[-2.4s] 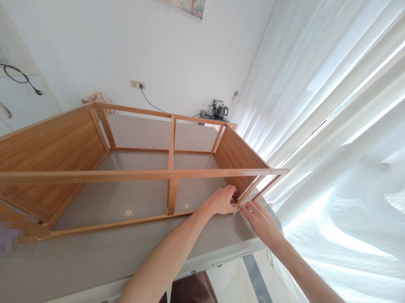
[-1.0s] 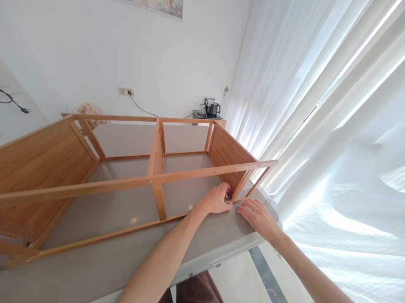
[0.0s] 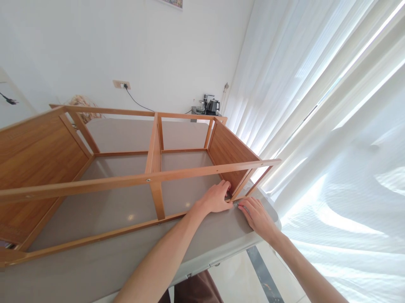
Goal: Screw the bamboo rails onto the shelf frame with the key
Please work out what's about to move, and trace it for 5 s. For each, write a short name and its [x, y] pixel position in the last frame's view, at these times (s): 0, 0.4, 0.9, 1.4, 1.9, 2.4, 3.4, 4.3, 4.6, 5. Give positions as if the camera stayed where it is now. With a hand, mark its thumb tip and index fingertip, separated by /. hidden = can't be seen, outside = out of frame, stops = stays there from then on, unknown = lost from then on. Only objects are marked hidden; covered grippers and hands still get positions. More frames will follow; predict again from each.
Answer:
small metal hex key: [237, 205] [235, 205] [236, 204] [236, 205] [238, 207] [236, 205] [237, 204] [235, 205] [235, 204] [245, 209]

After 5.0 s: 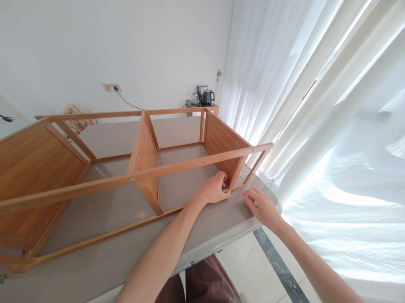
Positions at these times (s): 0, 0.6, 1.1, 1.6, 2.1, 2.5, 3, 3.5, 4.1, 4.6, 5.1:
small metal hex key: [242, 197] [239, 195] [238, 190] [236, 195] [235, 194] [234, 193] [233, 194] [234, 193] [238, 192] stops
right hand: [244, 197]/[243, 200] [241, 192]/[242, 195] [241, 190]/[241, 192] [239, 195]/[238, 196] [239, 194]/[237, 196] [238, 194]/[236, 196] [235, 194]/[235, 199] [238, 193]/[236, 188] [243, 190]/[244, 191] [247, 192]/[244, 193] [247, 191]/[245, 193]

